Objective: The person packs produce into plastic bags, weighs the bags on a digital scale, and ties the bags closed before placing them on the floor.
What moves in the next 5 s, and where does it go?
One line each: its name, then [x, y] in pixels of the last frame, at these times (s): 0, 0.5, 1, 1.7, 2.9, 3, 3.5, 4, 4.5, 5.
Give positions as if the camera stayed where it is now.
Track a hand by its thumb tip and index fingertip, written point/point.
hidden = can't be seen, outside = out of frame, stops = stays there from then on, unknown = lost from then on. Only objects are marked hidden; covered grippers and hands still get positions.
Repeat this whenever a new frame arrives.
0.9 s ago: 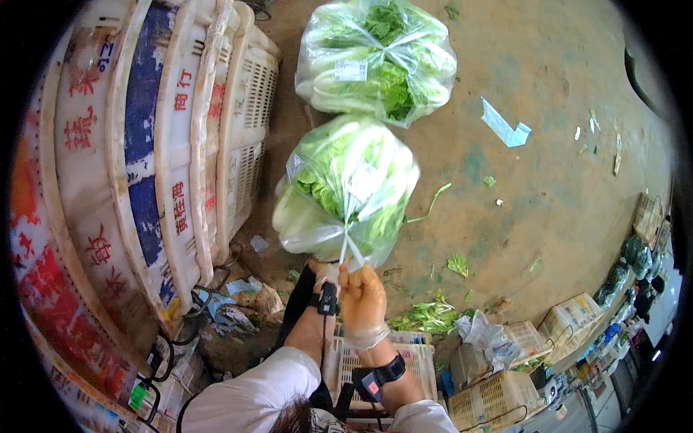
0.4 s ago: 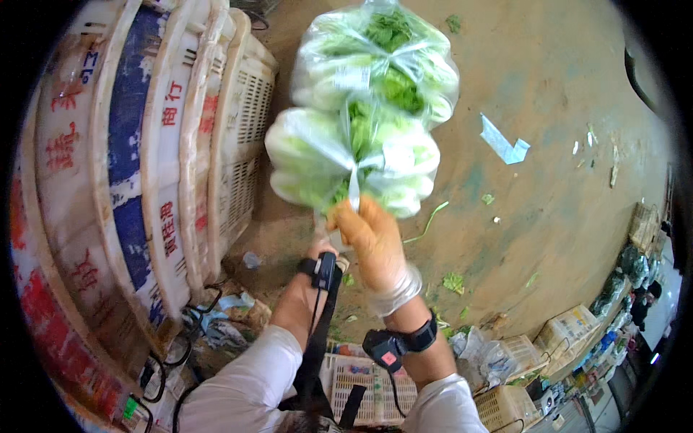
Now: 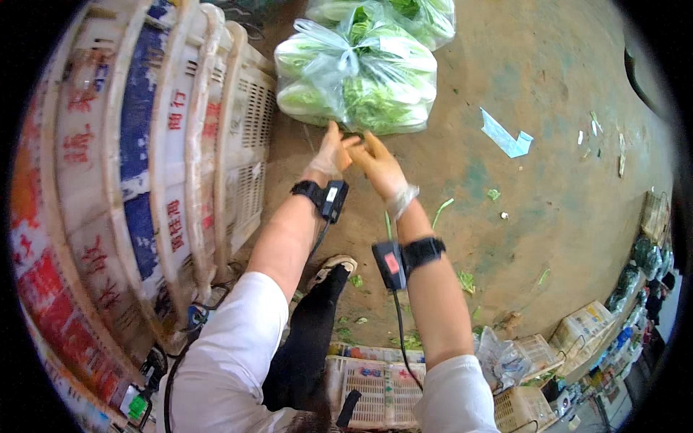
empty clear plastic bag: hidden hidden [96, 313] [96, 313] [96, 313] [114, 327] [120, 318] [62, 298] [63, 300] [67, 309]
left hand: [331, 121]/[348, 131] [287, 309]/[282, 322] [234, 401]/[235, 400] [120, 415]/[119, 409] [102, 386]/[91, 383] [105, 384]/[92, 380] [103, 372]/[93, 361] [72, 369]/[72, 364] stops
right hand: [347, 154]/[359, 137] [365, 397]/[371, 386] outside outside [120, 403]/[110, 396] [122, 401]/[116, 395] [115, 399]/[109, 391] [117, 397]/[109, 391] stops

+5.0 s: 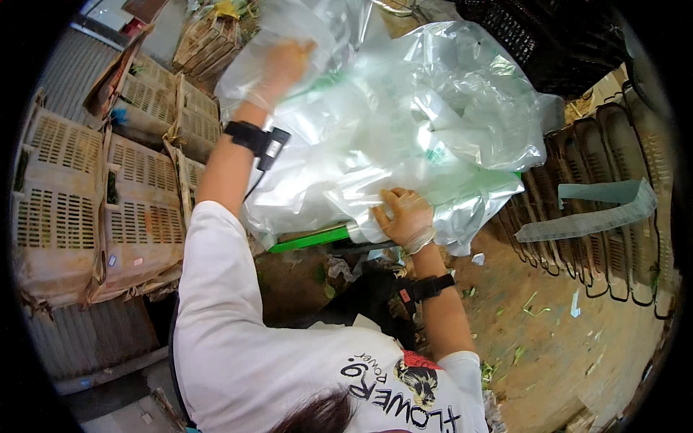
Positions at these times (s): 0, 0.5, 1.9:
empty clear plastic bag: [303, 43] [292, 87] hidden
left hand: [308, 50]/[300, 52] [342, 82]/[353, 73] [317, 145]/[315, 122]
right hand: [381, 208]/[388, 193] [378, 211]/[388, 193] [339, 199]/[346, 187]

